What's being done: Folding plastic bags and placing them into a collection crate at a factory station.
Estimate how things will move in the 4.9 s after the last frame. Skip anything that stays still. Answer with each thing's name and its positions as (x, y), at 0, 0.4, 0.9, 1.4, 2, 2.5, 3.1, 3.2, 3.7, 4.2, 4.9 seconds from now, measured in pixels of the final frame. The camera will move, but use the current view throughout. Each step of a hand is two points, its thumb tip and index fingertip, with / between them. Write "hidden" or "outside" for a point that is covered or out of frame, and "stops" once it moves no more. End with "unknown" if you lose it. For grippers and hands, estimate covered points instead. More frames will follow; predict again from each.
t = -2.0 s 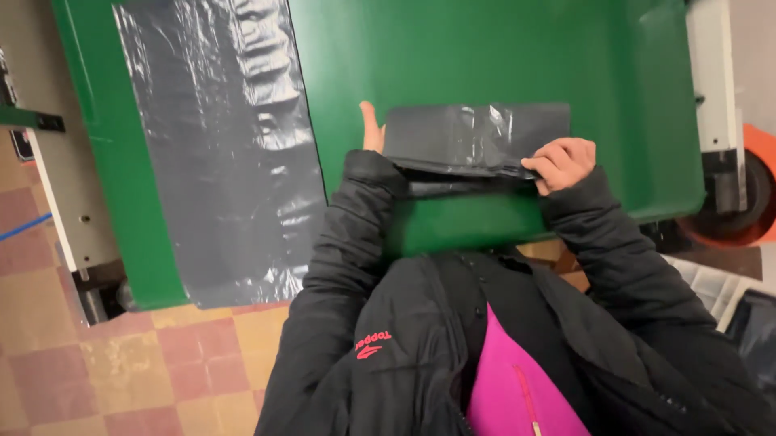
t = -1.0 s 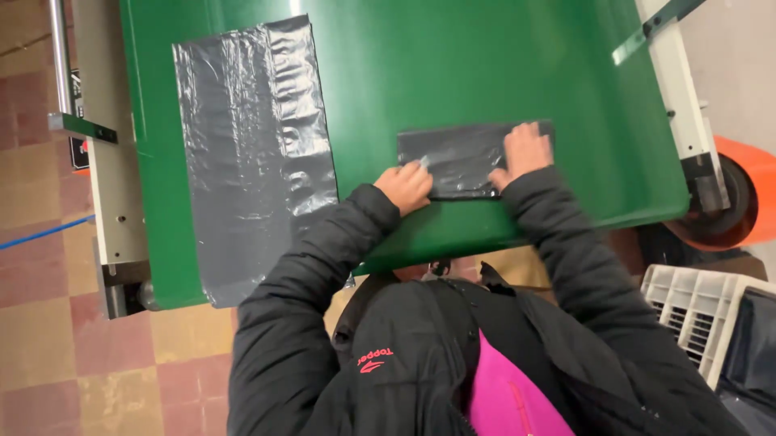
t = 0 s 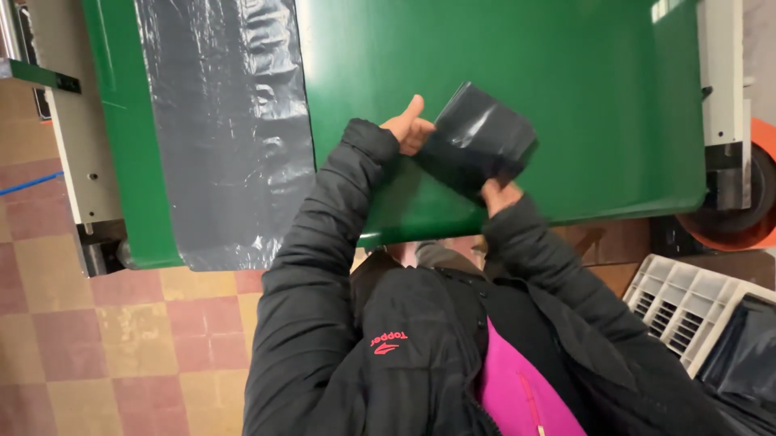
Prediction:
dark gray plastic bag: (227, 121) (227, 121) (242, 129) (256, 142) (283, 113) (248, 133) (230, 149) (247, 150) (310, 146) (322, 162) (490, 138)
left hand: (427, 100)/(447, 141) (441, 133)/(423, 121) (219, 257)/(213, 238) (150, 204)/(152, 195) (179, 43)/(171, 45) (150, 84)/(216, 91) (188, 196)/(182, 190) (214, 215)/(211, 209) (268, 126)/(267, 132) (280, 149)/(275, 139) (474, 117)/(454, 94)
right hand: (476, 192)/(476, 176) (515, 148)/(522, 146) (301, 251)/(273, 242) (336, 176)/(336, 164) (288, 38)/(292, 7) (261, 99)/(256, 96) (253, 188)/(244, 174) (249, 201)/(233, 183) (322, 171)/(319, 161) (349, 172)/(380, 159) (509, 147)/(535, 136)

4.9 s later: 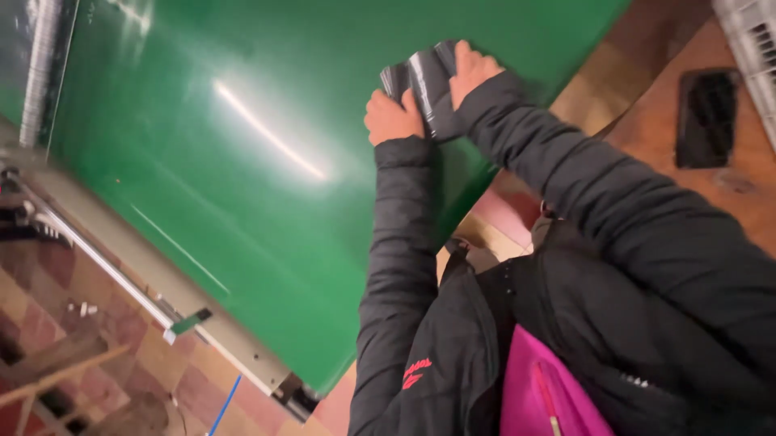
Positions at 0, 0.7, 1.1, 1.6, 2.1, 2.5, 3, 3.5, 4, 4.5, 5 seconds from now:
dark gray plastic bag: (436, 94) outside outside outside hidden hidden hidden hidden hidden hidden hidden
dark gray plastic bag: (430, 87) outside outside outside hidden hidden hidden hidden hidden hidden hidden
dark gray plastic bag: hidden hidden outside outside (454, 140) (355, 185) (361, 75) (342, 63) (365, 113) (399, 96) (425, 82)
left hand: (407, 88)/(379, 91) (762, 118)/outside (745, 110)/outside (578, 148)/(573, 116) (475, 174)/(471, 159) (434, 211)/(435, 198) (315, 111)/(306, 113) (326, 104)/(329, 103) (319, 174)/(352, 145) (419, 169)/(412, 167) (395, 95)/(388, 106)
right hand: (452, 75)/(460, 47) outside outside outside (585, 146)/(576, 84) (576, 87)/(563, 79) outside (363, 18)/outside (452, 83)/(435, 79) (439, 158)/(412, 152) (469, 91)/(455, 80)

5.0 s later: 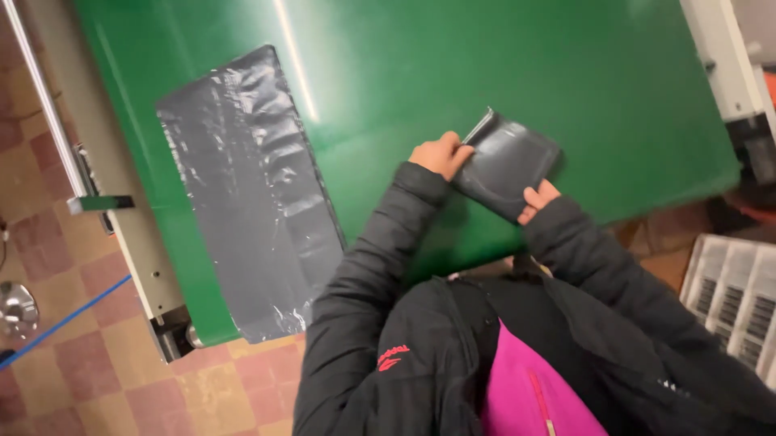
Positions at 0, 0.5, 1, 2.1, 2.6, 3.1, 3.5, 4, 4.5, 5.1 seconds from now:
dark gray plastic bag: (251, 194) (251, 194) (280, 234) (300, 176) (287, 211) (286, 213) (286, 211) (317, 227) (338, 209) (424, 197)
left hand: (475, 154)/(459, 154) (372, 305)/(343, 276) (251, 341)/(247, 332) (225, 156)/(223, 148) (190, 205)/(234, 195) (230, 241)/(202, 220) (265, 254)/(244, 217) (285, 272)/(291, 269) (300, 213)/(293, 210) (398, 198)/(389, 170)
right hand: (527, 192)/(520, 173) (407, 287)/(389, 274) (367, 291)/(350, 280) (295, 115)/(298, 96) (304, 223)/(292, 222) (311, 241)/(304, 238) (318, 235)/(318, 225) (313, 285)/(298, 277) (350, 231)/(364, 228) (440, 210)/(479, 188)

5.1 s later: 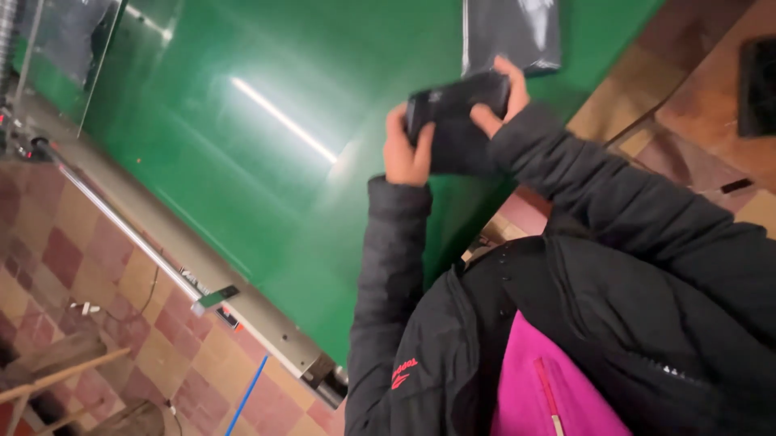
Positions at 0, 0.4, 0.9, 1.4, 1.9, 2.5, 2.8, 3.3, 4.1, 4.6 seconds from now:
dark gray plastic bag: (510, 34) (498, 62) (540, 63) outside hidden hidden hidden hidden hidden hidden
dark gray plastic bag: (457, 124) (505, 47) (567, 45) outside hidden hidden hidden hidden hidden hidden
dark gray plastic bag: hidden hidden hidden hidden outside (462, 31) (462, 71) (430, 63) (438, 65) (456, 82)
left hand: (432, 126)/(409, 109) (505, 42)/(465, 26) (551, 37)/(529, 26) (638, 25)/outside (575, 108)/(561, 86) (509, 147)/(496, 126) (525, 170)/(515, 170) (347, 97)/(354, 95) (370, 96)/(401, 69) (423, 142)/(398, 145)
right hand: (476, 111)/(497, 62) (533, 31)/outside (585, 25)/outside outside (728, 12)/outside (554, 100)/(537, 68) (660, 60)/(642, 52) outside outside (523, 42)/(513, 40)

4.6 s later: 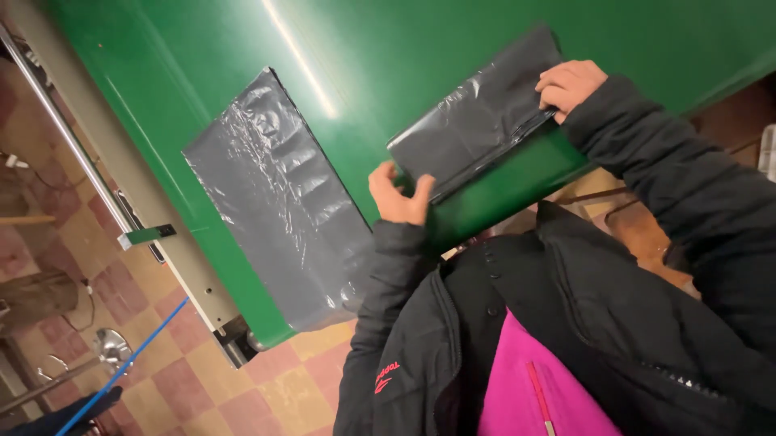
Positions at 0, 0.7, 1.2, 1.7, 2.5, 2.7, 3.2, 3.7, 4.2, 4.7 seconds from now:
dark gray plastic bag: (475, 119) (513, 104) (524, 92) stops
dark gray plastic bag: (279, 203) (279, 203) (279, 203) (326, 219) (317, 184) (315, 186) (312, 185) (306, 233) (336, 227) (374, 200)
left hand: (420, 171)/(395, 160) (468, 94)/(481, 116) (426, 169)/(402, 165) (317, 307)/(325, 302) (227, 210)/(223, 205) (238, 194)/(231, 190) (269, 191)/(291, 176) (242, 265)/(238, 245) (323, 285)/(320, 283) (333, 201)/(326, 202)
right hand: (556, 107)/(548, 103) (534, 151)/(518, 135) (537, 149)/(545, 125) (382, 278)/(354, 279) (320, 126)/(325, 114) (310, 122)/(311, 106) (289, 139)/(286, 129) (353, 245)/(341, 247) (338, 275)/(318, 266) (396, 222)/(395, 211)

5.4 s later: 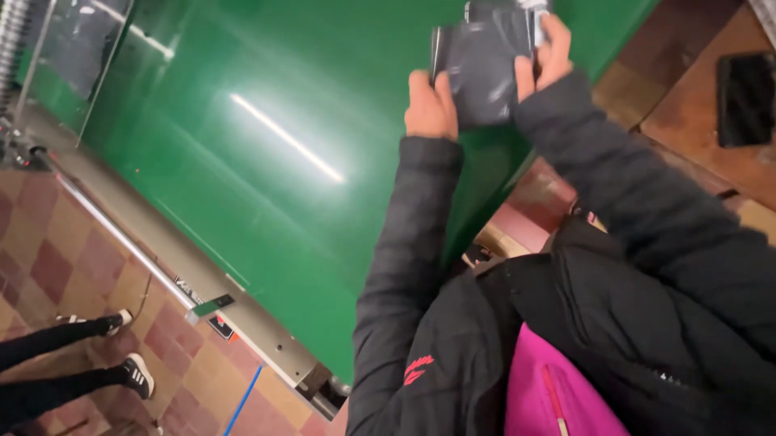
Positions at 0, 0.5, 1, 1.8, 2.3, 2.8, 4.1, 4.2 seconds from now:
dark gray plastic bag: (509, 12) (504, 55) (680, 11) outside outside hidden hidden hidden
dark gray plastic bag: (483, 70) (502, 45) (690, 2) outside outside hidden hidden hidden
dark gray plastic bag: hidden hidden hidden hidden hidden outside (474, 23) (461, 29)
left hand: (443, 76)/(431, 80) (488, 43)/(459, 41) outside outside outside (635, 137)/(620, 108) (390, 83)/(388, 72) (373, 83)/(368, 78)
right hand: (521, 60)/(548, 21) (532, 38)/(550, 0) outside outside outside outside outside outside

